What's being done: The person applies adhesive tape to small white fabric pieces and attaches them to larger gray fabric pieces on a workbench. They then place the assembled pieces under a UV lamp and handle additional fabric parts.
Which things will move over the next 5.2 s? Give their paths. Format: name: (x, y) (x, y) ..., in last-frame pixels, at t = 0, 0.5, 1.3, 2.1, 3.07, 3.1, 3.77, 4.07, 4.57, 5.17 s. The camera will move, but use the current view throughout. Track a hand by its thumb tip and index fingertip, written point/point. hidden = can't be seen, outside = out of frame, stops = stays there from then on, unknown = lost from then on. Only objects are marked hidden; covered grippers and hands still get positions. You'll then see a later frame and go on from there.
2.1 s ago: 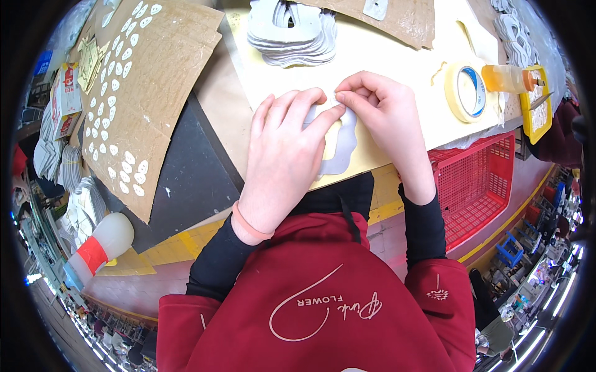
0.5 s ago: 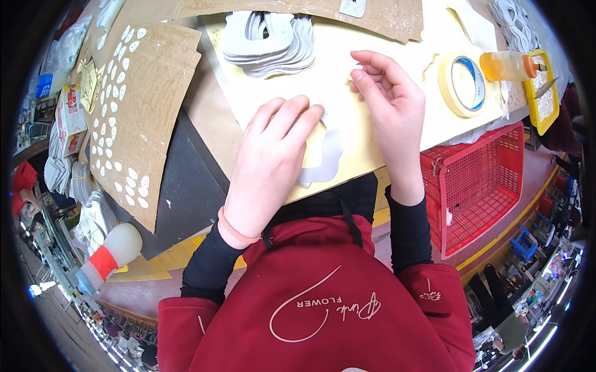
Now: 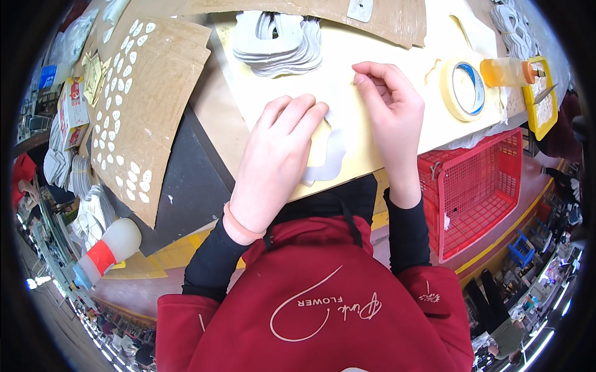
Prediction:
gray U-shaped fabric piece with white eyelet patches: (332, 151) (336, 141) stops
left hand: (299, 138)/(321, 109) (305, 145)/(323, 116) (311, 154)/(325, 120) (315, 153)/(325, 117) (313, 142)/(325, 111) (314, 141)/(326, 111) (313, 134)/(324, 111) stops
right hand: (359, 79)/(356, 68) (363, 91)/(365, 75) (371, 153)/(346, 114) (372, 156)/(345, 110) (369, 143)/(345, 104) (369, 143)/(345, 104) (366, 139)/(343, 102) (366, 132)/(342, 100) (372, 129)/(343, 102) (368, 124)/(340, 100)

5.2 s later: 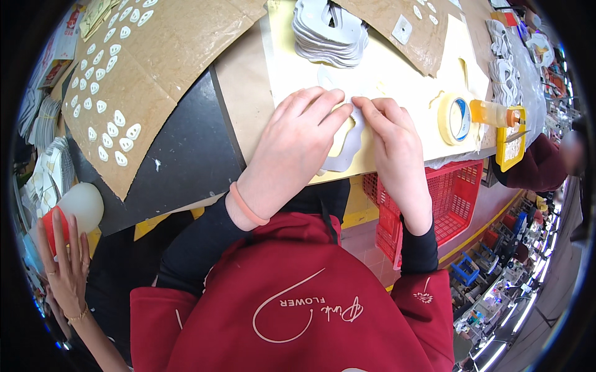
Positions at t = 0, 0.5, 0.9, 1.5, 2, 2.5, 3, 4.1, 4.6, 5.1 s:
left hand: (328, 127)/(349, 108) (326, 133)/(343, 109) (324, 131)/(342, 112) (325, 104)/(317, 83) (330, 109)/(313, 85) (331, 110)/(316, 88) (332, 112)/(315, 88) (331, 106)/(325, 89) (337, 107)/(338, 93) (338, 106)/(338, 93)
right hand: (377, 128)/(360, 101) (378, 131)/(361, 105) (377, 120)/(364, 99) (373, 102)/(376, 100) (374, 111)/(378, 108) (376, 112)/(380, 109) (362, 114)/(368, 108) (374, 101)/(378, 96) (357, 114)/(359, 109) (365, 108)/(365, 102)

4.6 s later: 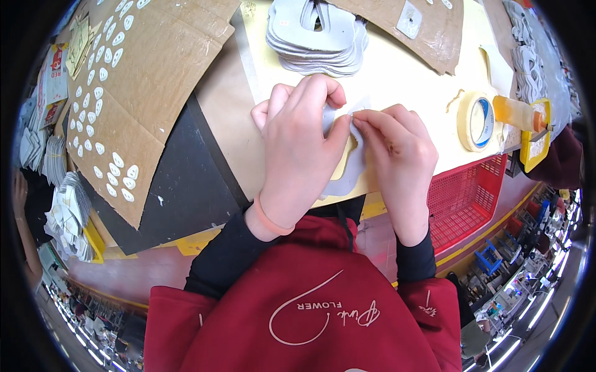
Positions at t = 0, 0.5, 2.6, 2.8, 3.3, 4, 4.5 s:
gray U-shaped fabric piece with white eyelet patches: (353, 156) (356, 154) (350, 157) (373, 148) (449, 194) (407, 189) (414, 177)
left hand: (339, 121)/(337, 107) (340, 120)/(336, 108) (351, 135)/(356, 113) (374, 136)/(376, 110) (433, 190)/(447, 101) (406, 159)/(410, 92) (403, 179)/(422, 104)
right hand: (363, 126)/(365, 120) (371, 119)/(372, 112) (384, 122)/(381, 108) (400, 129)/(387, 138) (488, 184)/(457, 197) (465, 165)/(435, 185) (425, 167)/(424, 182)

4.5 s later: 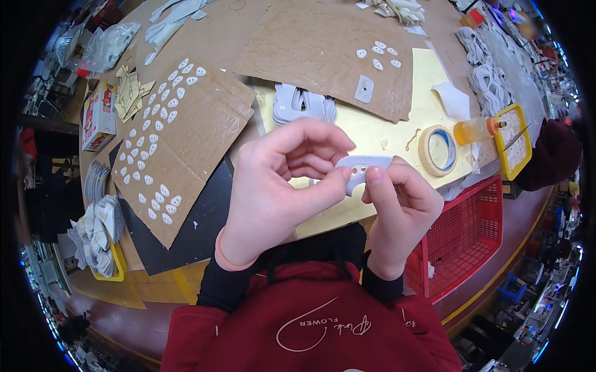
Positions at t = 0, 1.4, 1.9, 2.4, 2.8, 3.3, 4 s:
gray U-shaped fabric piece with white eyelet patches: (354, 177) (343, 189) (346, 182) (324, 190) (321, 191) (326, 196) (332, 203)
left hand: (343, 175)/(345, 136) (338, 178)/(341, 163) (338, 187)/(339, 142) (325, 170)/(328, 141) (321, 171)/(323, 148) (325, 185)/(321, 168) (332, 189)/(328, 181)
right hand: (362, 172)/(367, 183) (359, 172)/(355, 185) (366, 169)/(357, 182) (352, 186)/(337, 190) (343, 189)/(335, 196) (338, 191)/(340, 191) (337, 201)/(338, 203)

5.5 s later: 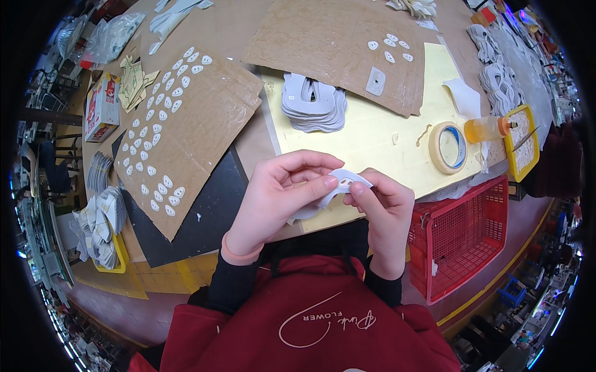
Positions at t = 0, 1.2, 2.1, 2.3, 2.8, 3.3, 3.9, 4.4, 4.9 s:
gray U-shaped fabric piece with white eyelet patches: (335, 188) (340, 191) (337, 199) (336, 198) (341, 173) (343, 190) (336, 198) (333, 200) (329, 220)
left hand: (332, 180)/(339, 165) (333, 178)/(339, 176) (317, 182)/(309, 184) (317, 177)/(308, 178) (341, 178)/(342, 159) (344, 188)/(346, 180) (331, 202)/(333, 199) (330, 198)/(334, 200) (329, 216)/(320, 221)
right hand: (353, 183)/(343, 186) (355, 175)/(350, 179) (379, 182)/(379, 179) (372, 185)/(375, 177) (358, 178)/(362, 166) (357, 185)/(354, 175) (342, 196)/(342, 195) (343, 198)/(341, 198) (335, 222)/(338, 221)

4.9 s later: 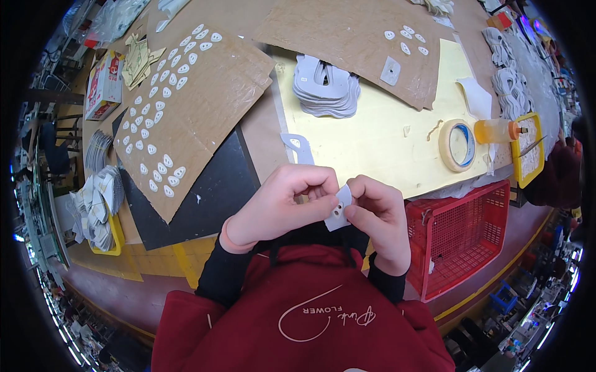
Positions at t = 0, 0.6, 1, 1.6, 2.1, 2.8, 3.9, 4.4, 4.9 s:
gray U-shaped fabric piece with white eyelet patches: (335, 208) (336, 220) (337, 213) (337, 216) (336, 204) (337, 201) (325, 199) (327, 191) (326, 192)
left hand: (336, 204)/(326, 209) (337, 211)/(318, 213) (340, 203)/(325, 208) (338, 207)/(322, 213) (337, 195)/(325, 203) (337, 191)/(327, 198) (327, 179)/(328, 179) (327, 160)/(325, 157) (325, 164)/(332, 155)
right hand: (341, 211)/(344, 211) (345, 217)/(338, 226) (349, 207)/(339, 220) (344, 211)/(341, 219) (345, 206)/(338, 210) (348, 191)/(343, 197) (342, 179)/(341, 171) (342, 164)/(344, 155) (340, 170)/(342, 159)

